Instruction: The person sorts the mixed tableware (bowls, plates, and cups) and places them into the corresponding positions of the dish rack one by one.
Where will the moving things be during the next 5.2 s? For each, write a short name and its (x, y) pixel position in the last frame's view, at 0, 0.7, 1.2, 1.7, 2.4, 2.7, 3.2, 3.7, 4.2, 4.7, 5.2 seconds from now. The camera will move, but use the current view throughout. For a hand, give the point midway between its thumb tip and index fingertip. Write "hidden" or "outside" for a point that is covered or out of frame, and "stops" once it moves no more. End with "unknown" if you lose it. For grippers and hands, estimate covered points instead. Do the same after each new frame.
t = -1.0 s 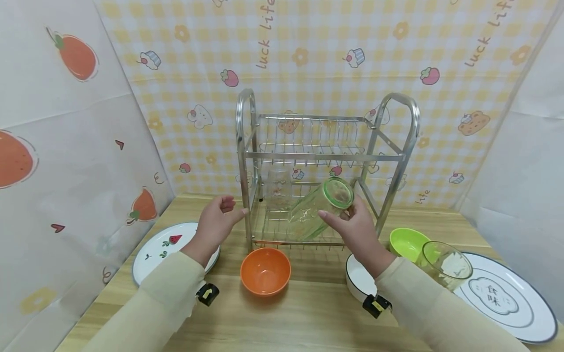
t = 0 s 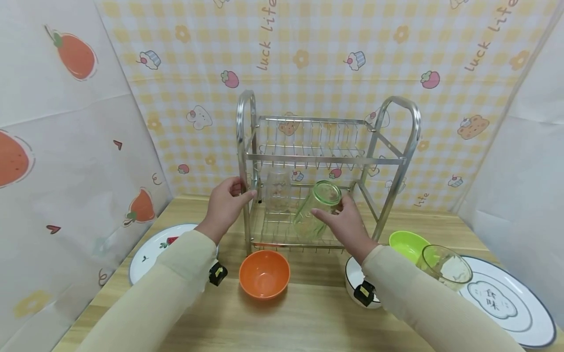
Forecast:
green transparent cup: (316, 208) (315, 211) (312, 214) (310, 215) (309, 214) (309, 215) (308, 213) (306, 209) (307, 203) (306, 198) (306, 195)
right hand: (317, 203) (315, 206) (310, 206) (308, 208) (312, 208) (314, 209) (313, 206) (309, 202) (310, 197) (310, 192) (313, 189)

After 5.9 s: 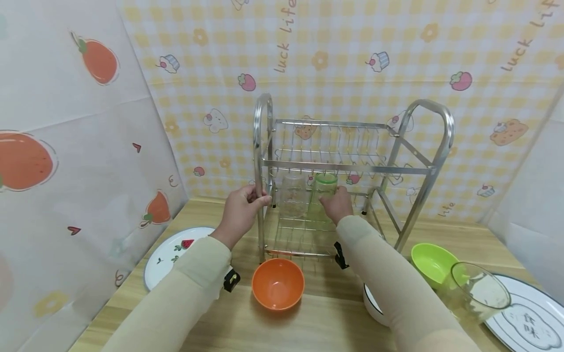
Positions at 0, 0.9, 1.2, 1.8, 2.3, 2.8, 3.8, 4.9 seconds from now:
left hand: (266, 200) (266, 201) (266, 200) (266, 200) (266, 200) (267, 199) (253, 223) (300, 277)
right hand: (327, 193) (329, 190) (330, 190) (333, 194) (340, 212) (357, 235) (387, 258) (461, 252)

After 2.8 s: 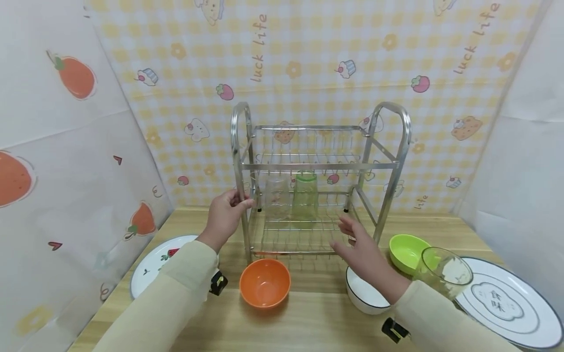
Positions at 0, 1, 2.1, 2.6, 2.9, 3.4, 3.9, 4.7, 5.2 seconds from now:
yellow transparent cup: (440, 275) (440, 275) (440, 275) (440, 275) (440, 275) (436, 281) (435, 281) (440, 256) (399, 249)
left hand: (248, 200) (236, 224) (281, 272) (291, 282) (292, 283) (292, 284) (291, 285) (291, 283) (290, 279)
right hand: (334, 229) (361, 247) (427, 237) (446, 246) (453, 253) (453, 262) (454, 263) (454, 240) (408, 230)

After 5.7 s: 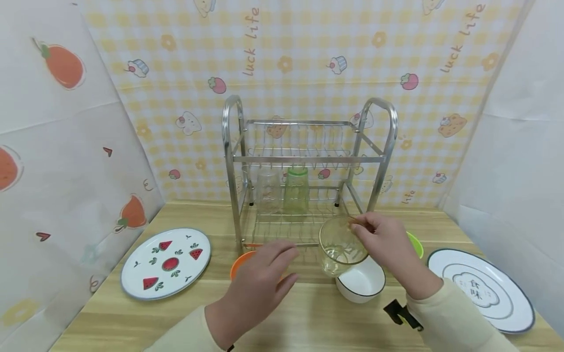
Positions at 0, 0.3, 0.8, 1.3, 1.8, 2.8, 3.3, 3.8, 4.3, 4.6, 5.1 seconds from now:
yellow transparent cup: (342, 245) (324, 252) (313, 259) (309, 260) (305, 263) (290, 249) (280, 239) (285, 234) (288, 233) (289, 232) (291, 229)
left hand: (296, 266) (308, 270) (303, 277) (294, 285) (294, 283) (260, 257) (247, 246) (249, 240) (252, 241) (254, 242) (258, 242)
right hand: (348, 226) (330, 234) (316, 240) (309, 242) (304, 239) (322, 229) (316, 236) (302, 236) (304, 228) stops

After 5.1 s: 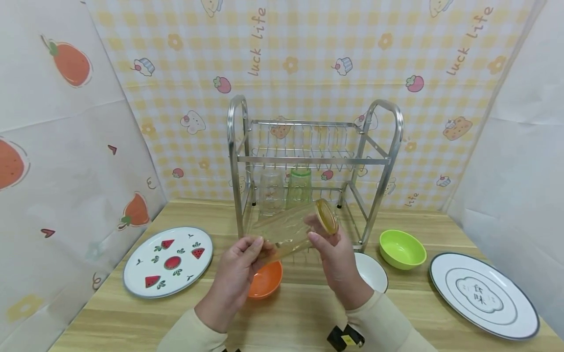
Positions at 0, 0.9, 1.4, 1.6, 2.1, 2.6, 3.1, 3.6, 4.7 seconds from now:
yellow transparent cup: (294, 230) (306, 228) (324, 217) (329, 216) (332, 210) (336, 207) (333, 211) (332, 215) (333, 216)
left hand: (261, 242) (252, 234) (230, 217) (226, 210) (232, 199) (236, 193) stops
right hand: (308, 226) (319, 220) (331, 211) (334, 210) (336, 202) (339, 200) (333, 204) stops

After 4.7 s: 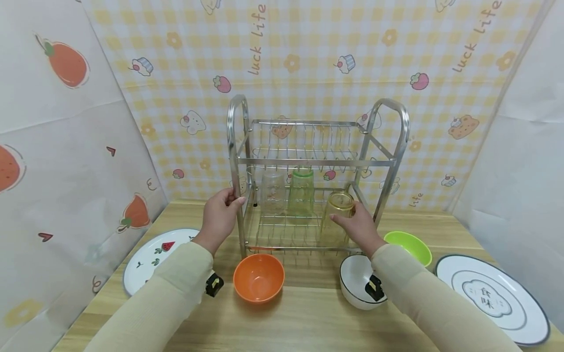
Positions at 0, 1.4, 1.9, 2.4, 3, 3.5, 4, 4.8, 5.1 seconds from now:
yellow transparent cup: (336, 218) (337, 216) (336, 213) (335, 208) (335, 204) (335, 200) (335, 198) stops
right hand: (336, 210) (338, 208) (337, 203) (337, 199) (337, 194) stops

